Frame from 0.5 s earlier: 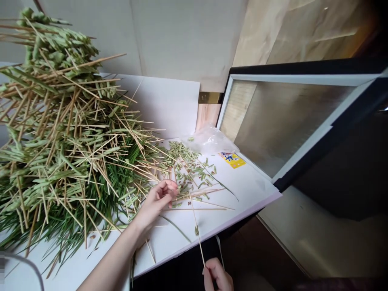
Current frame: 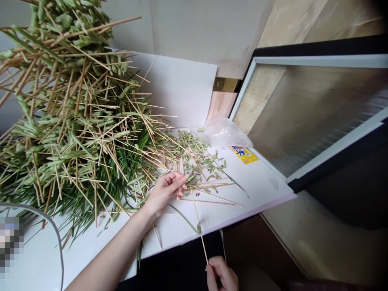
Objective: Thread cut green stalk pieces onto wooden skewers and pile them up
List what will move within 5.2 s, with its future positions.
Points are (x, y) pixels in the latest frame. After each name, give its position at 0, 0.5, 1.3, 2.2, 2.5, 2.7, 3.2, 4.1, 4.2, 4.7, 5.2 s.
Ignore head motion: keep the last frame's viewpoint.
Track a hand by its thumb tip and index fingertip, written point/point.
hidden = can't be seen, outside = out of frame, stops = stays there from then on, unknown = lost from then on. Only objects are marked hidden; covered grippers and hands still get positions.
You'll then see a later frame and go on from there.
wooden skewer: hidden hidden (202, 226) (209, 224) (210, 222) (210, 225) (210, 222) (208, 218) (208, 220) (206, 220) (204, 219)
cut green stalk piece: hidden hidden (201, 226) (208, 222) (210, 221) (208, 219) (209, 221) (207, 218) (207, 219) (205, 220) (203, 220)
cut green stalk piece: (190, 179) (192, 183) (200, 202) (212, 211) (213, 217) (211, 215) (209, 216) (208, 214) (207, 215) (205, 215) (203, 216)
left hand: (189, 178)/(185, 183) (193, 183)/(187, 188) (203, 202)/(195, 205) (208, 215)/(206, 213) (210, 218)/(209, 219) (208, 214)/(209, 215) (197, 191)/(195, 194) (177, 177)/(172, 183) (174, 177)/(174, 178) (173, 182)/(175, 180) (179, 184)/(180, 183)

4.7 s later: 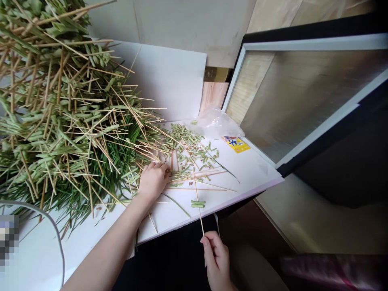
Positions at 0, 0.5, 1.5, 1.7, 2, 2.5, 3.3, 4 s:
wooden skewer: (199, 206) (197, 206) (190, 208) (189, 208) (190, 209) (191, 209) (195, 207) (190, 210)
cut green stalk piece: (198, 206) (196, 207) (191, 211) (190, 212) (191, 213) (191, 211) (194, 206) (190, 211)
cut green stalk piece: (198, 202) (197, 203) (190, 208) (189, 209) (190, 209) (190, 208) (193, 203) (189, 208)
cut green stalk piece: hidden hidden (178, 168) (178, 168) (179, 168) (180, 169) (189, 187) (183, 173)
left hand: (166, 173)/(168, 171) (171, 175)/(173, 174) (179, 167)/(175, 173) (180, 168)/(175, 174) (181, 169)/(175, 176) (181, 170)/(175, 177) (189, 181)/(185, 187) (185, 172)/(182, 176)

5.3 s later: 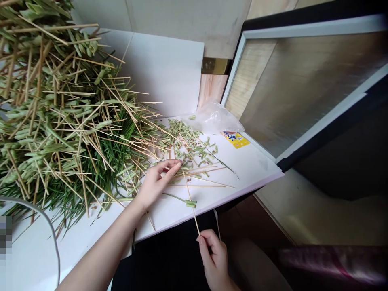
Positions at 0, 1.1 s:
cut green stalk piece: (182, 162) (178, 172)
left hand: (181, 167)/(183, 166) (181, 171)/(176, 174)

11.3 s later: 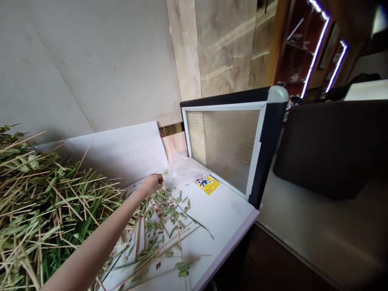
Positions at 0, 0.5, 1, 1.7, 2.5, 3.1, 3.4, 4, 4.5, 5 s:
cut green stalk piece: hidden (146, 272) (143, 266) (144, 264) (147, 266) (150, 265) (153, 269) outside (178, 290) (177, 290)
left hand: (166, 186)/(163, 185) (141, 266)/(142, 270) (135, 268)/(138, 270) (135, 265)/(136, 277) (138, 266)/(138, 279) (141, 270)/(139, 278) (144, 273)/(141, 280) outside (143, 276)/(154, 281) (144, 280)/(138, 288)

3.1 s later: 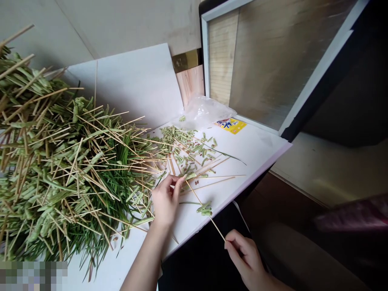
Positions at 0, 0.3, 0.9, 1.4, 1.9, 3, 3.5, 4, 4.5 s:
wooden skewer: (206, 211) (207, 212) (211, 208) (216, 204) (215, 205) hidden hidden hidden (215, 207)
cut green stalk piece: (207, 213) (207, 214) (210, 211) (215, 203) (214, 204) hidden hidden hidden (213, 205)
cut green stalk piece: (206, 211) (206, 211) (210, 208) (214, 201) (213, 201) hidden hidden hidden (212, 202)
cut green stalk piece: (204, 208) (204, 208) (208, 205) (213, 197) (212, 198) hidden hidden hidden (211, 199)
cut green stalk piece: (190, 176) (193, 178) (208, 192) (213, 194) (212, 195) hidden hidden hidden (210, 195)
left hand: (183, 178)/(181, 185) (186, 180)/(184, 186) (202, 193)/(199, 199) (189, 179)/(197, 185) (190, 182)/(184, 189) (182, 135)/(183, 134) (186, 128)/(185, 129) (188, 185)/(179, 184) (183, 183)/(182, 182)
right hand: (226, 241)/(230, 254) (225, 242)/(229, 256) (227, 238)/(230, 251) (230, 233)/(232, 245) (229, 234)/(231, 246) unknown

